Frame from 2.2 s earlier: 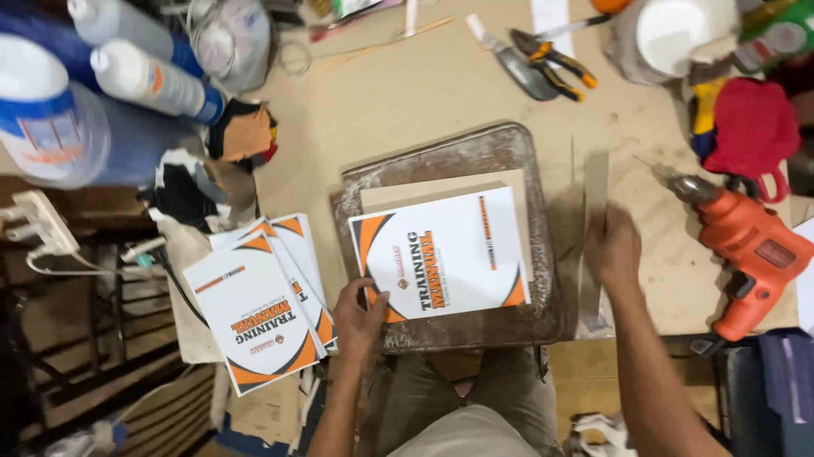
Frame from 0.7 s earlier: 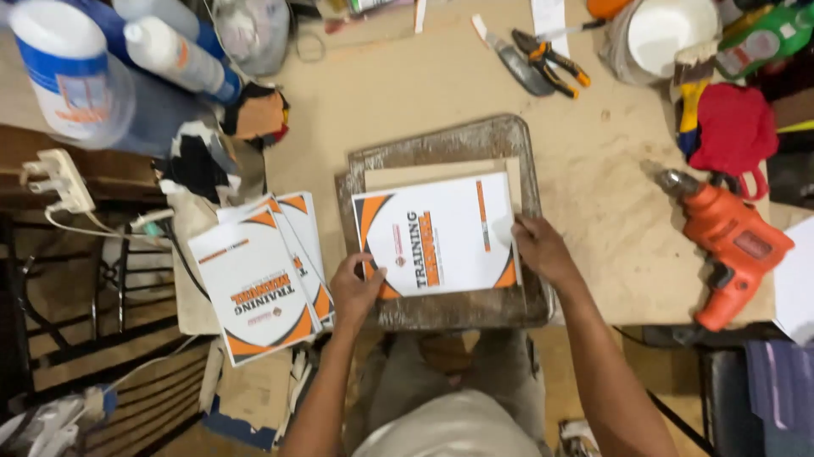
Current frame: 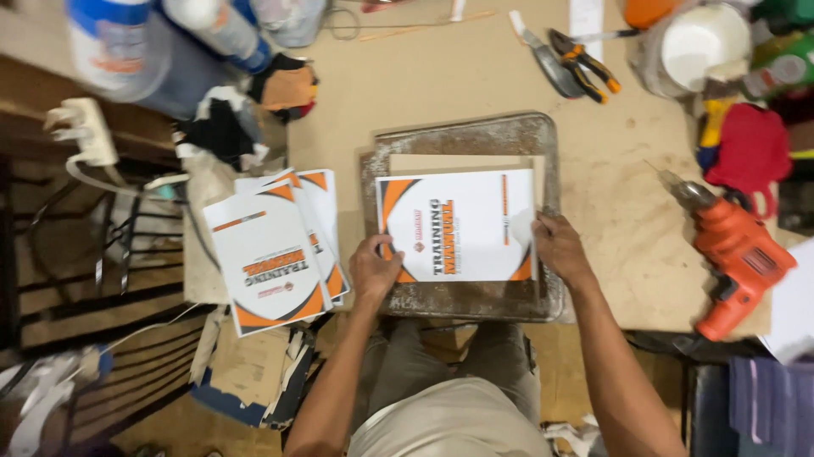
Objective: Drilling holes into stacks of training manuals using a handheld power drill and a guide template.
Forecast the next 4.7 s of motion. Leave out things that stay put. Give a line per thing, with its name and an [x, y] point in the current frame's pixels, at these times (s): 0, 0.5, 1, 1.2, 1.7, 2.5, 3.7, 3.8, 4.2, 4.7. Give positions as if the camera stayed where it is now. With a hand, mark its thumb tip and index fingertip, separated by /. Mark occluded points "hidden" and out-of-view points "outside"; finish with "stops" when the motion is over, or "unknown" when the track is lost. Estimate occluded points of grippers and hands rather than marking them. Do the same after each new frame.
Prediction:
narrow cardboard guide strip: [537, 231] [563, 265] [578, 244] stops
white and orange training manual stack: [455, 226] [461, 230] [456, 230] [454, 229] [458, 230] [456, 231] [432, 222] [433, 222] [453, 223] [453, 224]
left hand: [401, 255]/[392, 242] [389, 259]/[388, 243] [386, 279]/[388, 246] [384, 280]/[388, 247] [384, 281]/[385, 245] [386, 280]/[390, 245] [374, 273]/[371, 252] [370, 275]/[373, 255] [420, 254]/[419, 228] [506, 263]/[503, 223]
right hand: [535, 223]/[536, 215] [557, 240]/[560, 238] [531, 269]/[542, 248] [527, 277]/[538, 254] [527, 276]/[543, 254] [529, 275]/[540, 256] [513, 274]/[523, 257] [514, 273]/[529, 259] [534, 273]/[537, 257] [530, 273]/[535, 254]

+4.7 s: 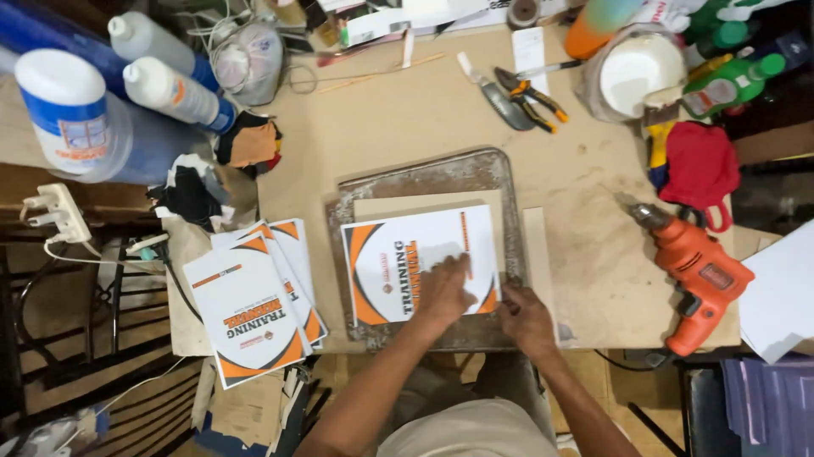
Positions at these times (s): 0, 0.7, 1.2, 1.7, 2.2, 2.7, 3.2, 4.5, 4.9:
orange power drill: [698, 264] [698, 264] [709, 269] [689, 252] [700, 404] [619, 416] [569, 397] [550, 381] [547, 378]
left hand: [472, 300]/[468, 261] [485, 303]/[466, 265] [499, 300]/[463, 260] [489, 301]/[476, 252] [494, 306]/[477, 250] [490, 306]/[477, 253] [497, 303]/[481, 252] stops
right hand: [499, 306]/[503, 286] [556, 296]/[546, 267] [694, 308]/[703, 310] [687, 284]/[670, 274] [666, 441]/[678, 420] outside/[642, 421] [574, 453]/[610, 399] [555, 429]/[601, 385] [552, 425]/[594, 379]

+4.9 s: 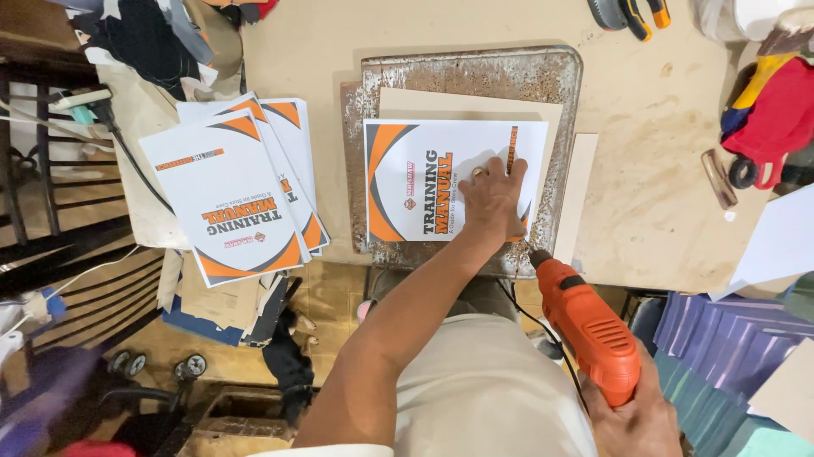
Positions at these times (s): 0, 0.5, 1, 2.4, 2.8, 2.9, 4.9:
orange power drill: [588, 328] [584, 316] [582, 309] [570, 296] [575, 307] [582, 321] [408, 339]
left hand: [520, 235]/[518, 169] [518, 228]/[517, 170] [519, 228]/[516, 172] [517, 225]/[518, 173] [518, 229]/[515, 172] [516, 227]/[515, 171] [375, 226]/[388, 186]
right hand: [585, 373]/[629, 330] [583, 366]/[626, 320] [580, 360]/[622, 314] [574, 349]/[609, 298] [572, 359]/[621, 312] [579, 370]/[632, 330] [396, 394]/[446, 342]

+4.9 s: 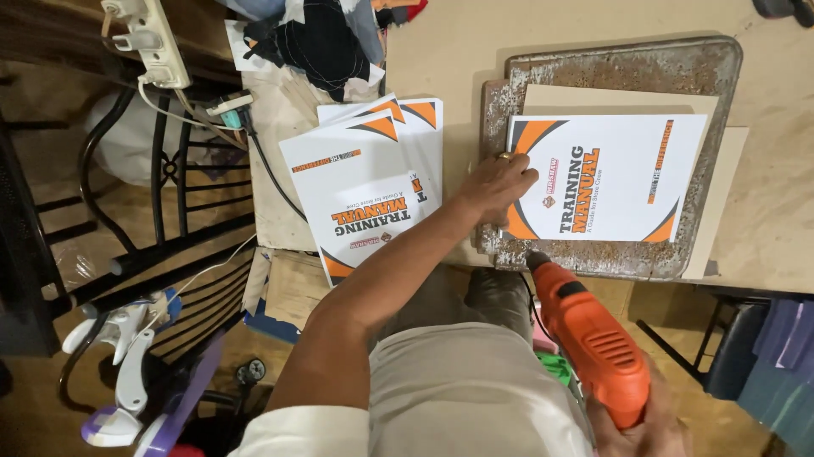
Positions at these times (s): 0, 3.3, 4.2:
orange power drill: [591, 340] [571, 322] [561, 320]
left hand: [502, 226]/[522, 186] [507, 210]/[540, 147] [499, 222]/[542, 146]
right hand: [592, 397]/[636, 344] [561, 364]/[605, 321] [560, 370]/[603, 322]

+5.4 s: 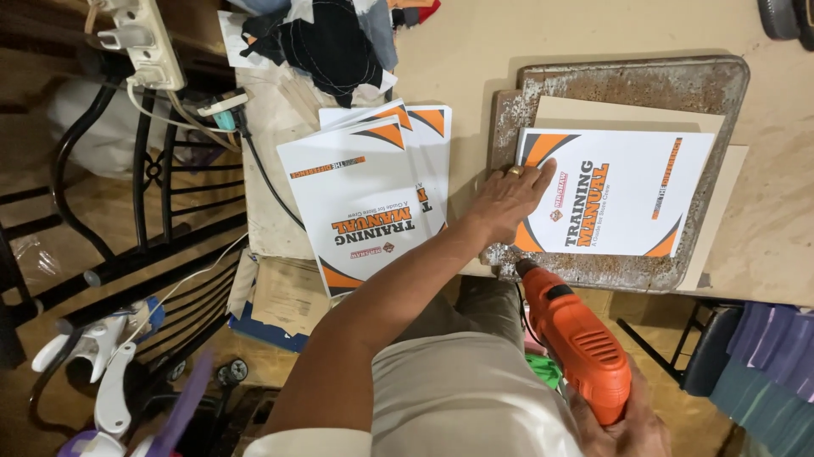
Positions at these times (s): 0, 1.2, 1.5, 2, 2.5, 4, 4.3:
orange power drill: [576, 339] [565, 328] [564, 325] [558, 320] [554, 314] [578, 341] [651, 387]
right hand: [575, 392]/[623, 351] [565, 384]/[607, 333] [565, 377]/[605, 325] [558, 371]/[596, 316] [553, 366]/[590, 308] [582, 404]/[614, 369] [634, 432]/[659, 421]

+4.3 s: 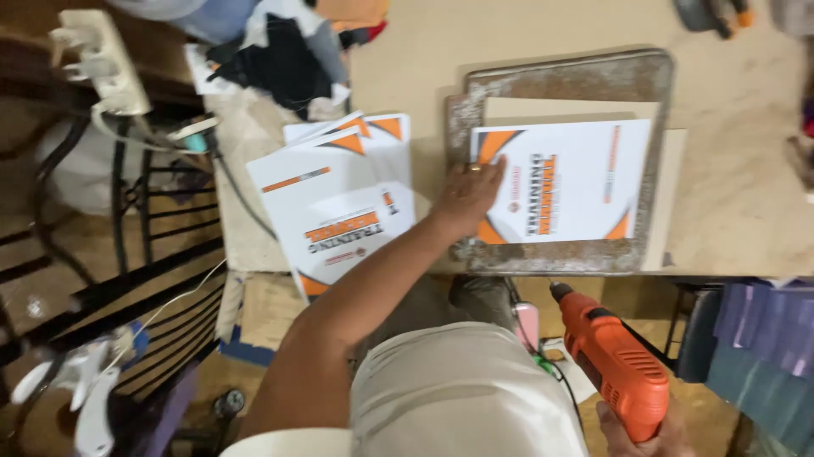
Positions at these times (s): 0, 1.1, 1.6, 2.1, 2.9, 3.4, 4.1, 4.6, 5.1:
orange power drill: [616, 361] hidden hidden [684, 330] [675, 322] [684, 323] [677, 321] stops
left hand: [473, 229]/[503, 157] [534, 291]/[539, 245] [522, 286]/[527, 242] [519, 280]/[526, 241] [512, 284]/[530, 241] [516, 286]/[530, 241] [553, 241]/[546, 231] [577, 229]/[562, 206] [577, 230]/[562, 202]

